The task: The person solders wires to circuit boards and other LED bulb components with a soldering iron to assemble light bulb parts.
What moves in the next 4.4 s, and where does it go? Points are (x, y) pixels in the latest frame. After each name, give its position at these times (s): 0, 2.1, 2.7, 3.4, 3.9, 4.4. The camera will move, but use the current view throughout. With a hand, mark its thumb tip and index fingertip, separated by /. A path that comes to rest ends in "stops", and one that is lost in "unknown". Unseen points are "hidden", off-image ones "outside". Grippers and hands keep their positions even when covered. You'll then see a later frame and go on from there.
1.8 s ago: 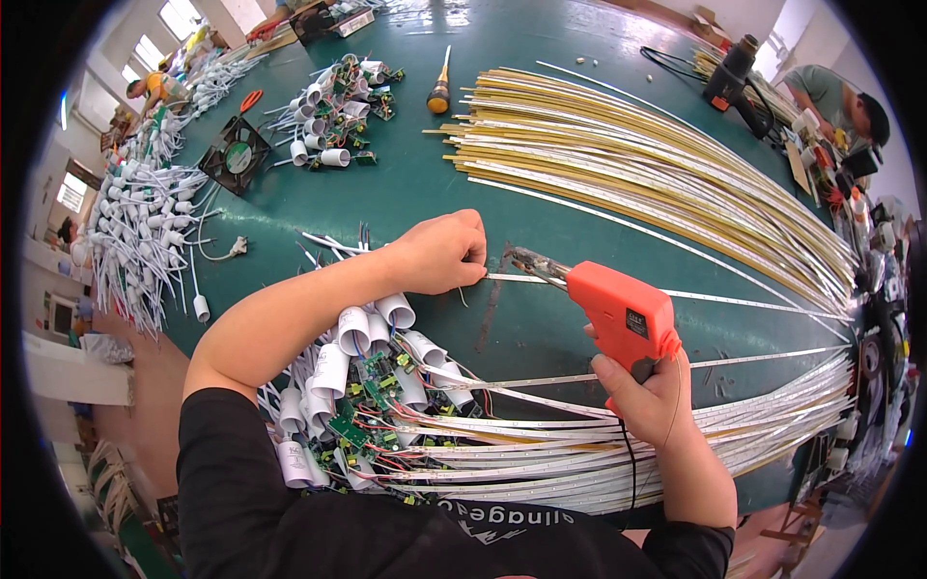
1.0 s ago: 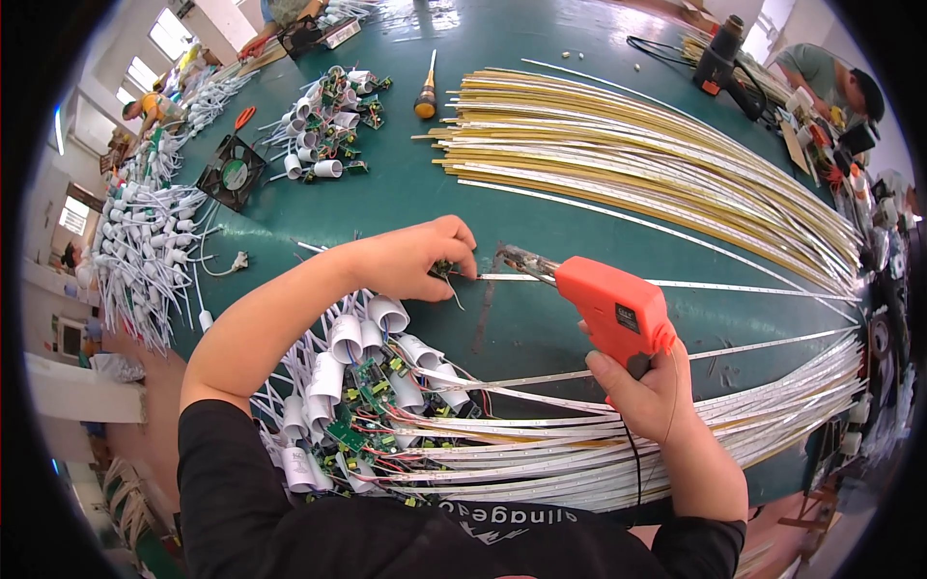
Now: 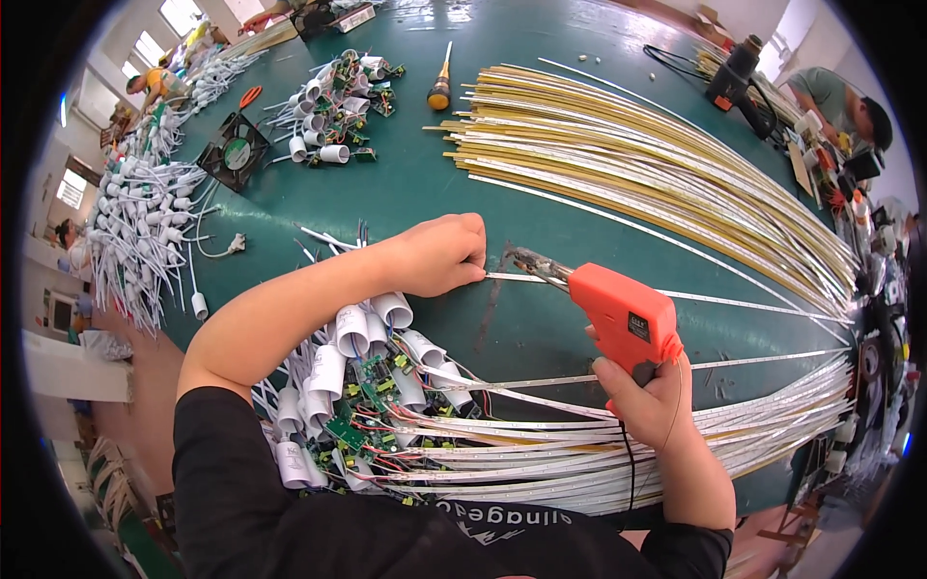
orange soldering gun: (621, 308) (632, 305) (641, 302) (677, 284) (753, 293) (755, 282)
white LED strip: (695, 297) (703, 298) (702, 298) (722, 306) (666, 410) (652, 379)
left hand: (475, 275)/(469, 270) (478, 274)/(466, 271) (476, 275)/(466, 270) (460, 296)/(487, 284) (431, 348)/(461, 367) (467, 189)/(468, 179)
right hand: (596, 365)/(611, 317) (607, 364)/(618, 314) (615, 361)/(627, 314) (644, 347)/(669, 291) (714, 345)/(742, 280) (716, 336)/(736, 280)

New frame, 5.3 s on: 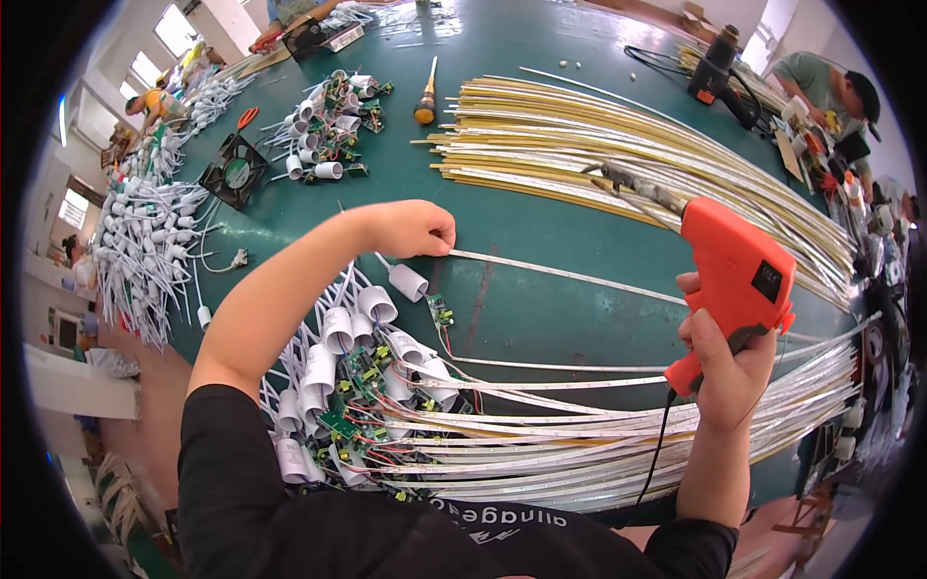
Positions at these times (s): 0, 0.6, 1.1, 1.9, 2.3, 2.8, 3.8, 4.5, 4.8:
orange soldering gun: (736, 261) (727, 261) (726, 264) (722, 265) (719, 268) (734, 259) (714, 296) (778, 274) (779, 266)
white LED strip: (660, 295) (671, 272) (675, 282) stops
white socket with circuit board: (329, 171) (329, 171) (329, 171) (346, 171) (354, 171) (351, 166) (623, 374) (613, 395) (603, 369)
left hand: (445, 252)/(444, 253) (471, 233)/(463, 229) (491, 262)/(483, 257) (384, 169)/(370, 160) (356, 177)/(355, 170) (385, 122)/(377, 119) (680, 273)/(654, 298) (668, 321)/(669, 323) (651, 298)/(657, 303)
right hand: (695, 319)/(712, 269) (685, 323)/(709, 262) (683, 325)/(708, 266) (688, 318)/(704, 271) (686, 318)/(701, 274) (717, 298)/(716, 251) (635, 324)/(754, 273) (703, 297)/(720, 266) (707, 290)/(716, 285)

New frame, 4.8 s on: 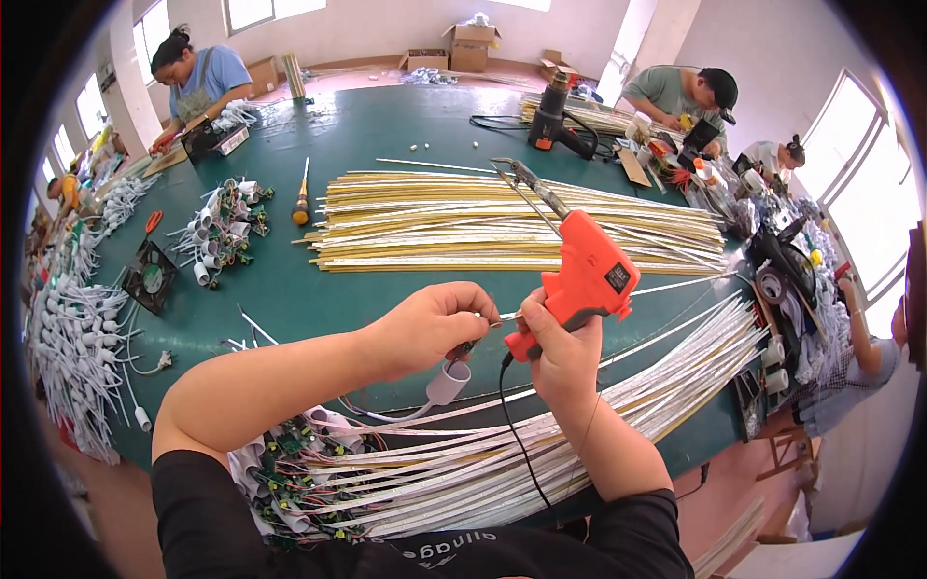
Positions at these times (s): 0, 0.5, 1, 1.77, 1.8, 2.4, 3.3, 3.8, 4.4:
orange soldering gun: (589, 266) (571, 271) (600, 270) (547, 289) (542, 292) (460, 336) (434, 344) (450, 332) (454, 330)
white LED strip: (640, 291) (640, 291) (640, 291) (640, 291) (640, 291) (483, 309) (463, 314) (478, 310) (478, 308)
white socket with circuit board: (449, 382) (453, 392) (281, 187) hidden hidden hidden hidden hidden hidden
left hand: (485, 326)/(495, 329) (496, 318)/(496, 333) (333, 181)/(330, 177) (341, 362)/(341, 362) (340, 354)/(340, 354) (351, 346)/(349, 345) stops
right hand: (529, 306)/(538, 300) (518, 317)/(528, 288) (537, 316)/(548, 281) (500, 343)/(507, 310) (497, 346)/(503, 313) (454, 388)/(449, 360) (434, 391)/(432, 360) (446, 384)/(443, 346) (448, 381)/(447, 343)

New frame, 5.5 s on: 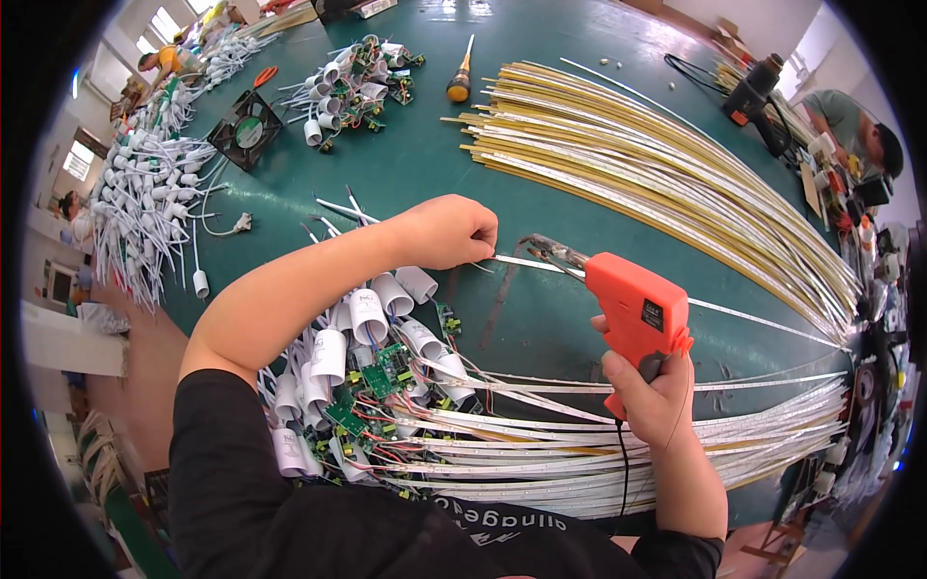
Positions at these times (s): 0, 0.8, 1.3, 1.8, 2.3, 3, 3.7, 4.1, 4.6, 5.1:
orange soldering gun: (636, 301) (614, 303) (604, 302) (608, 305) (632, 304) (635, 302) (616, 306) (605, 305) (601, 307) (648, 300)
left hand: (487, 256)/(481, 253) (491, 259)/(492, 246) (490, 259)/(489, 244) (491, 261)/(488, 246) (488, 259)/(487, 245) (478, 275)/(481, 264) (486, 261)/(481, 256) stops
right hand: (608, 359)/(620, 310) (594, 359)/(599, 316) (582, 360)/(593, 312) (587, 362)/(598, 325) (607, 359)/(614, 316) (605, 364)/(621, 308) (592, 365)/(607, 314) (583, 361)/(599, 317) (583, 362)/(600, 323) (616, 356)/(627, 321)

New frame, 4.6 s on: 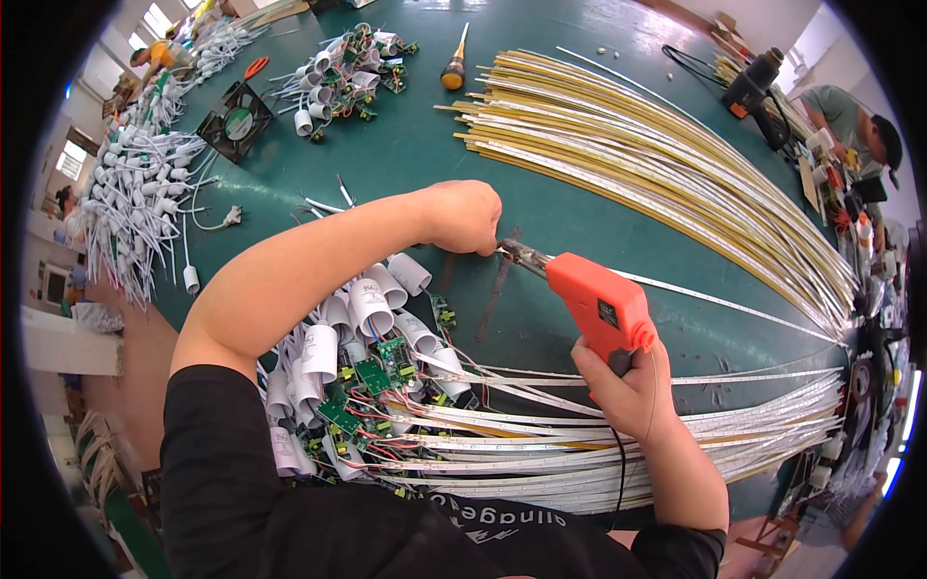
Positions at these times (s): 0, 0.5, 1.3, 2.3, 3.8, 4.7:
orange soldering gun: (597, 300) (645, 293) (650, 295) (775, 289) (785, 281) (790, 287)
white LED strip: (694, 294) (707, 300) (709, 299) (666, 397) (671, 380) (671, 380)
white LED strip: hidden hidden hidden hidden (732, 250) (726, 292)
left hand: (485, 251)/(474, 246) (479, 251)/(476, 245) (477, 249)/(471, 242) (416, 357)/(416, 349) (494, 167)/(495, 162) (474, 213)/(475, 216)
right hand: (578, 356)/(595, 315) (612, 350)/(623, 315) (619, 355)/(637, 306) (729, 341)/(746, 302) (745, 329)/(764, 282) (749, 332)/(769, 284)

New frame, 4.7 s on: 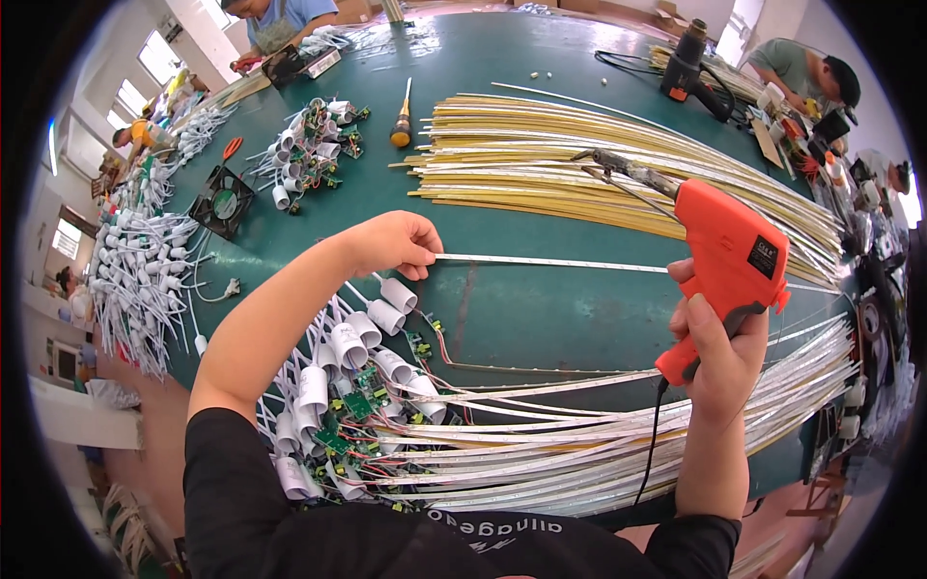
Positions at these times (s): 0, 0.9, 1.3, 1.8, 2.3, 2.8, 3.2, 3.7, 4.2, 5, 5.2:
orange soldering gun: (730, 246) (727, 244) (730, 249) (718, 242) (711, 247) (666, 260) (637, 266) (638, 269) (627, 262) (646, 261) (658, 261)
white LED strip: (652, 269) (659, 279) (723, 288) stops
white socket with circuit board: (281, 197) (281, 197) (310, 180) (295, 206) (415, 243) (539, 316) (566, 333) (557, 347) (574, 346) (545, 345) (534, 270)
left hand: (438, 254)/(439, 256) (476, 277)/(453, 261) (306, 188)/(310, 181) (302, 213)/(301, 201) (423, 230)/(437, 217) (546, 271)/(546, 248) (593, 281)/(576, 272) (588, 268)/(562, 282) (582, 323)/(581, 277) (585, 288)/(583, 297) (571, 281)/(562, 288)
right hand: (694, 302)/(710, 250) (695, 298)/(708, 254) (701, 300)/(710, 260) (688, 296)/(700, 253) (677, 305)/(694, 250) (610, 313)/(617, 278) (591, 320)/(619, 261) (587, 321)/(601, 292) (602, 316)/(639, 254) (593, 318)/(622, 276) (601, 314)/(617, 284)

